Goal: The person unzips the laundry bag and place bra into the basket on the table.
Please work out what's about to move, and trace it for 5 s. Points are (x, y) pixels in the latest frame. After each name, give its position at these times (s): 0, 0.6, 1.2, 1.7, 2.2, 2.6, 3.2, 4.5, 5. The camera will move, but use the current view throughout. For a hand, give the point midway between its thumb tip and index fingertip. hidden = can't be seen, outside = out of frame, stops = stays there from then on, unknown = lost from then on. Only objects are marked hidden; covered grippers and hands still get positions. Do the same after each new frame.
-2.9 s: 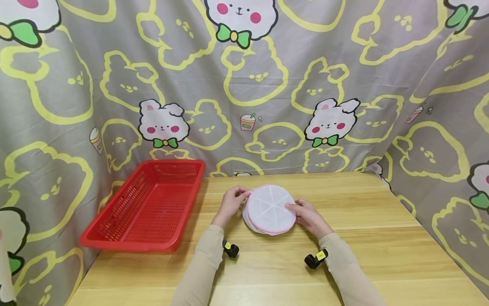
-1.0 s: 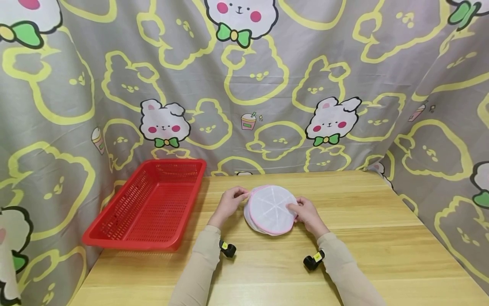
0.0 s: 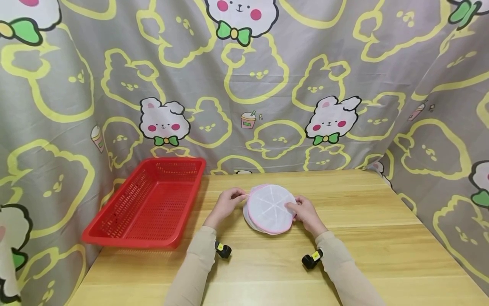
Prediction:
left hand: (246, 197) (246, 199) (246, 200) (246, 201) (246, 202) (245, 203) (246, 204) (247, 208) (247, 209)

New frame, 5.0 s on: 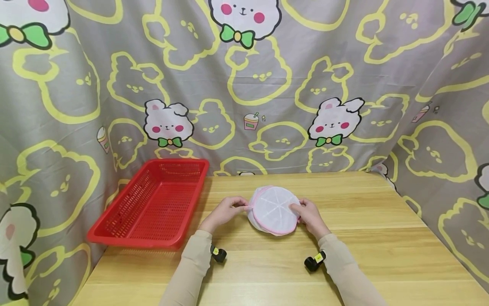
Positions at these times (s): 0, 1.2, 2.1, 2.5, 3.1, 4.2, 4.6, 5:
left hand: (250, 210) (248, 204) (249, 197) (251, 194) (254, 191) (252, 195) stops

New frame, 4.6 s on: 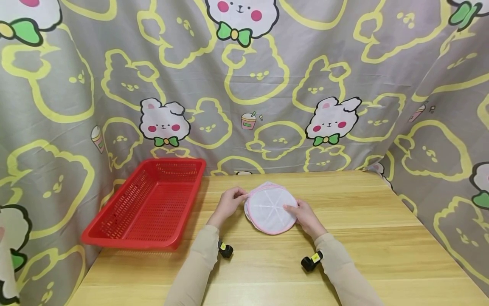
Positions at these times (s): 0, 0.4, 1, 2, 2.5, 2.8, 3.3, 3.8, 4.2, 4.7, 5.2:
left hand: (248, 197) (248, 197) (247, 199) (247, 201) (246, 203) (246, 204) (246, 205) stops

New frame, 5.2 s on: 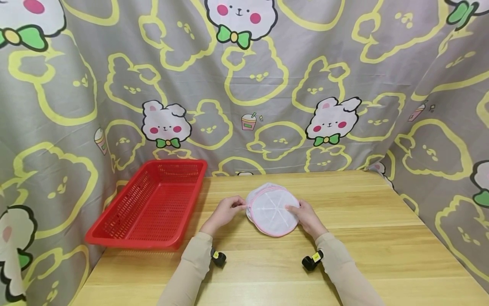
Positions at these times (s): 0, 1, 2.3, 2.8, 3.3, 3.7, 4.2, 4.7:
left hand: (247, 209) (247, 210) (245, 201) (245, 198) (247, 192) (251, 191) stops

